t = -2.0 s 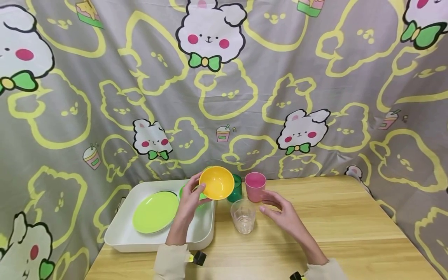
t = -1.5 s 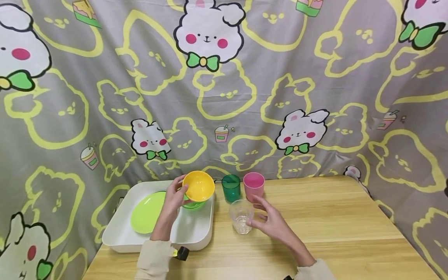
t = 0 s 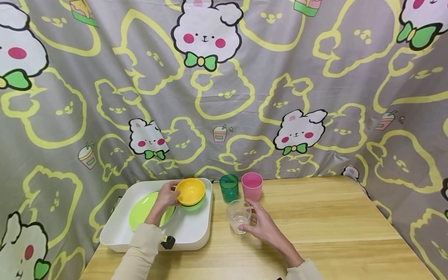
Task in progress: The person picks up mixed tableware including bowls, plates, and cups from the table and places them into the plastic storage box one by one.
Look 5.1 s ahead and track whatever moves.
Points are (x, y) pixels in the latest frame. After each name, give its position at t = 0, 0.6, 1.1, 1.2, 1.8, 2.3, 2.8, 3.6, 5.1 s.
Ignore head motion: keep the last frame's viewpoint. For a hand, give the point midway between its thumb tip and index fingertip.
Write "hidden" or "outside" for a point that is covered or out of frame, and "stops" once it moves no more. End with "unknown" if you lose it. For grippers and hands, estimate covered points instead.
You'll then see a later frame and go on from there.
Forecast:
clear plastic cup: (239, 216) (238, 216) (242, 213) (243, 212) (255, 201) (257, 196) (257, 194) (246, 199) (228, 202)
left hand: (179, 190) (177, 189) (182, 184) (182, 183) (200, 182) (216, 182) (231, 187) (242, 195) (225, 198)
right hand: (242, 215) (240, 215) (244, 212) (245, 211) (259, 199) (261, 196) (264, 194) (255, 197) (247, 199)

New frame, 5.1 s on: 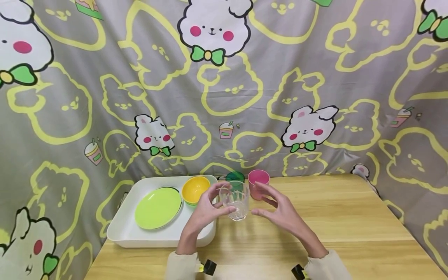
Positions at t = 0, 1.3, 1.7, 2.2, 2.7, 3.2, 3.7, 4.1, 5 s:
clear plastic cup: (235, 201) (199, 215) (195, 220) (196, 220) (195, 218) (192, 225) stops
pink cup: (258, 184) (258, 184) (260, 185) (261, 185) (260, 184) (261, 185) (267, 184) (268, 183) (261, 192)
left hand: (232, 197) (187, 213) (186, 217) (187, 219) (187, 219) (182, 208) (190, 194) (200, 189) (227, 183)
right hand: (255, 198) (264, 180) (262, 180) (262, 181) (262, 181) (263, 181) (268, 179) (270, 177) (263, 185)

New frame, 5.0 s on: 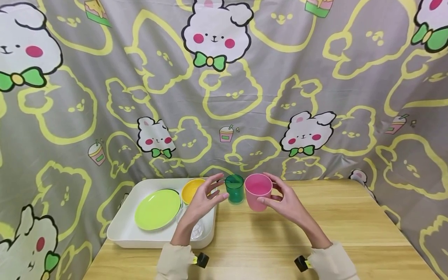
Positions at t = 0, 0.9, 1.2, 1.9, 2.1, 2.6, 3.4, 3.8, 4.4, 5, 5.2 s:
pink cup: (258, 192) (251, 195) (251, 196) (247, 197) (240, 196) (214, 195) (186, 205) (187, 209) stops
left hand: (226, 185) (242, 187) (246, 190) (244, 193) (237, 192) (211, 190) (180, 199) (181, 206) (181, 209) (179, 203) (181, 197)
right hand: (262, 187) (255, 192) (255, 194) (251, 194) (249, 193) (248, 186) (246, 184) (241, 185) (236, 186) (242, 186) (247, 187)

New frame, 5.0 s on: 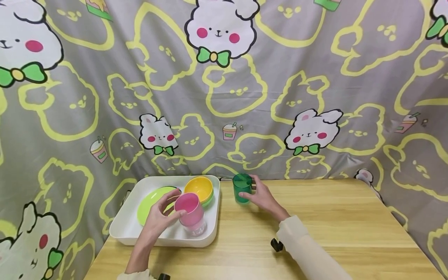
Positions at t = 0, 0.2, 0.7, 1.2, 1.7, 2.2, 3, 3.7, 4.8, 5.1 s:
translucent green cup: (243, 188) (246, 189) (260, 188) (274, 183) (274, 182) (271, 182) (237, 187) (222, 206) (193, 192) (181, 195)
left hand: (181, 201) (183, 196) (195, 181) (209, 176) (223, 176) (239, 178) (254, 182) (247, 190) (192, 182) (181, 184)
right hand: (245, 185) (250, 186) (265, 182) (282, 178) (285, 178) (283, 178) (267, 184) (255, 192) (261, 199) (264, 201)

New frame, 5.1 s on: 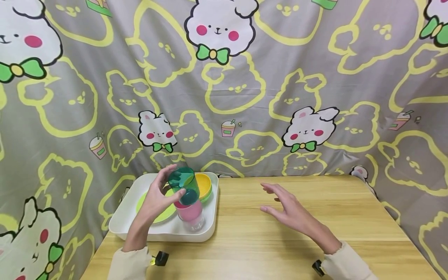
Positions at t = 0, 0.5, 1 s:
translucent green cup: (184, 186) (185, 194) (187, 197)
left hand: (180, 181) (182, 190) (184, 197)
right hand: (262, 197) (273, 201) (284, 201)

